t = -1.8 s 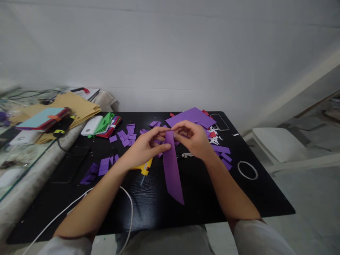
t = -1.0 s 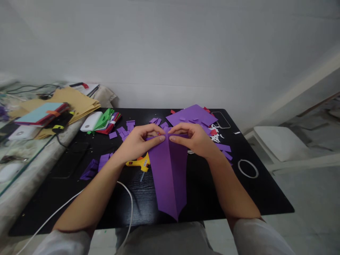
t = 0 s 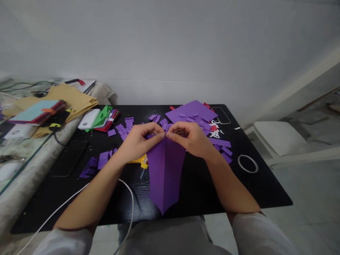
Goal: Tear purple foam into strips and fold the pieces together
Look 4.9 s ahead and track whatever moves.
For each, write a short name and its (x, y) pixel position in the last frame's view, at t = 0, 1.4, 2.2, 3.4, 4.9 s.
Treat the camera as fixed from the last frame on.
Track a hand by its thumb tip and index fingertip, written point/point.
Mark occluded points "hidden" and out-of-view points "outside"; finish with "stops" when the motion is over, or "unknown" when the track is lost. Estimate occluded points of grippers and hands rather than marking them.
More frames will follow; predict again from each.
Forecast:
purple foam strip: (173, 170) (179, 161) (169, 143) (159, 140) (173, 122)
purple foam strip: (157, 170) (163, 163) (149, 151) (139, 128) (139, 118)
left hand: (165, 135)/(164, 137) (156, 119)/(152, 130) (144, 108)/(143, 120) (142, 107)/(144, 113) (145, 110)/(146, 110)
right hand: (165, 135)/(167, 136) (173, 122)/(176, 121) (168, 125)/(170, 127) (165, 126)/(166, 130) (162, 127)/(174, 138)

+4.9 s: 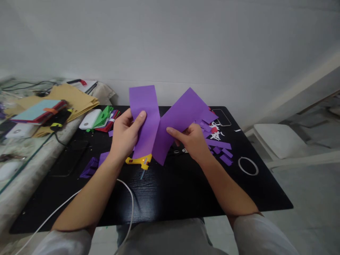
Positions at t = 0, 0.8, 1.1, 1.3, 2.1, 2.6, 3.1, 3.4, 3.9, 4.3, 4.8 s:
purple foam strip: (174, 123) (167, 125) (168, 124) (167, 123) (183, 115) (187, 110) (160, 135) (166, 131) (166, 137) (160, 136) (155, 148)
purple foam strip: hidden (142, 112) hidden hidden (130, 104) (207, 193) stops
left hand: (148, 111)/(148, 112) (145, 112)/(143, 111) (143, 110)/(141, 110) (141, 110)/(140, 111) (135, 109)/(130, 116) (169, 150)/(166, 156) (160, 121)/(156, 127) (164, 128)/(156, 131) (167, 130)/(169, 129) (174, 136)/(166, 132) (169, 129)/(167, 130)
right hand: (164, 129)/(175, 139) (163, 129)/(169, 135) (163, 129)/(169, 133) (162, 130)/(169, 136) (180, 118)/(189, 124) (186, 115)/(191, 119) (160, 142)/(165, 142) (173, 121)/(175, 124) (169, 125)/(173, 128) (177, 118)/(175, 121) (167, 128)/(170, 125)

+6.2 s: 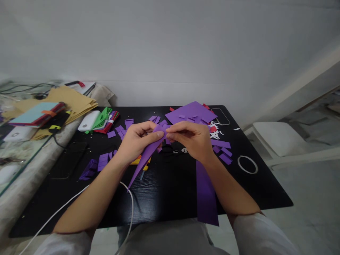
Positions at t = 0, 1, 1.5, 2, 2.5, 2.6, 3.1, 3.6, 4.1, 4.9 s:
purple foam strip: (148, 152) (150, 153) (149, 153) (149, 153) (150, 153) (150, 153) (153, 153) (155, 149) (155, 152) (163, 141)
left hand: (165, 133)/(162, 136) (167, 135)/(162, 139) (166, 137)/(161, 140) (167, 138)/(161, 140) (166, 134)/(161, 138) (166, 135)/(161, 137) (161, 128)/(161, 137) (163, 128)/(162, 135) (169, 136)/(165, 142) (152, 129)/(148, 131)
right hand: (165, 136)/(167, 131) (165, 139)/(165, 132) (165, 139)/(165, 134) (165, 139)/(164, 135) (164, 139)/(165, 133) (164, 137)/(166, 136) (165, 133)/(169, 136) (169, 130)/(171, 133) (169, 127)/(171, 131) (167, 136)/(168, 130)

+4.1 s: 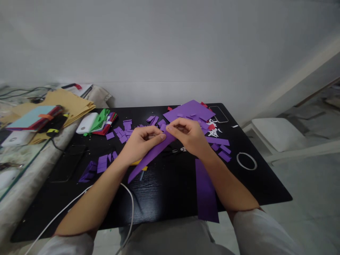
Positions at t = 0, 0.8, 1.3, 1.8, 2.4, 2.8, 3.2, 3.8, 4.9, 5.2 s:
purple foam strip: (153, 152) (161, 140) (166, 143) (167, 149) (171, 157) (172, 158) (173, 159) (173, 159) (168, 153) (170, 157)
left hand: (166, 135)/(163, 141) (150, 129)/(146, 131) (158, 130)/(152, 135) (164, 138)/(155, 143) (167, 141)/(158, 145) (160, 139)/(162, 134) (160, 140)/(163, 136) (160, 140)/(164, 136) (157, 135)/(156, 140) (157, 133)/(154, 138)
right hand: (166, 127)/(169, 130) (164, 136)/(165, 129) (156, 139)/(158, 134) (157, 135)/(160, 133) (159, 134)/(162, 134) (159, 135)/(161, 136) (159, 137)/(160, 137) (159, 137)/(160, 138) (159, 135)/(160, 137) (160, 132)/(161, 135)

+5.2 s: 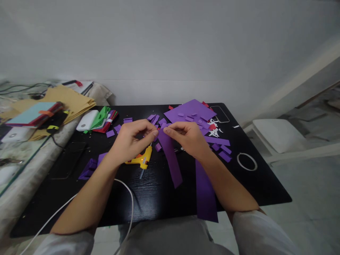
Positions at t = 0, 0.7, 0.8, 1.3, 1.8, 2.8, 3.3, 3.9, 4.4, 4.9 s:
purple foam strip: (171, 157) (171, 155) (169, 153) (173, 156) (165, 148) (165, 144) (166, 179) (165, 185) (169, 183) (172, 182)
left hand: (158, 132)/(155, 137) (155, 131)/(151, 137) (154, 130)/(150, 136) (155, 129)/(150, 136) (153, 125)/(149, 131) (153, 127)/(149, 127) (155, 176)/(156, 177) (155, 184)/(157, 184) (159, 190)/(168, 185) (158, 195)/(168, 187)
right hand: (161, 131)/(162, 134) (159, 133)/(161, 139) (159, 133)/(160, 138) (161, 132)/(162, 139) (157, 137)/(160, 144) (159, 139)/(158, 143) (175, 175)/(176, 176) (175, 178)/(172, 180) (178, 180)/(170, 183) (180, 193)/(170, 187)

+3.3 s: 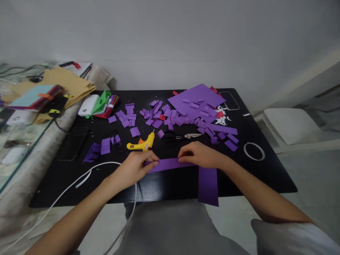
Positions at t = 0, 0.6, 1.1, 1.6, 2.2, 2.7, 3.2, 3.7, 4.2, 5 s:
purple foam strip: (168, 164) (167, 170) (172, 168) stops
left hand: (157, 161)/(158, 163) (157, 169)/(159, 169) (161, 175)/(170, 170) (160, 179)/(170, 172) (164, 180)/(172, 171) (169, 183)/(176, 172) (155, 185)/(160, 176) (144, 186)/(145, 182) (158, 176)/(159, 178) (158, 175)/(159, 178)
right hand: (178, 161)/(178, 162) (177, 164)/(174, 165) (180, 166)/(172, 168) (182, 178)/(172, 172) (199, 175)/(192, 170) (182, 178)/(178, 167) (182, 178)/(177, 168) (180, 176)/(178, 168) (165, 172)/(165, 174) (191, 166)/(191, 170)

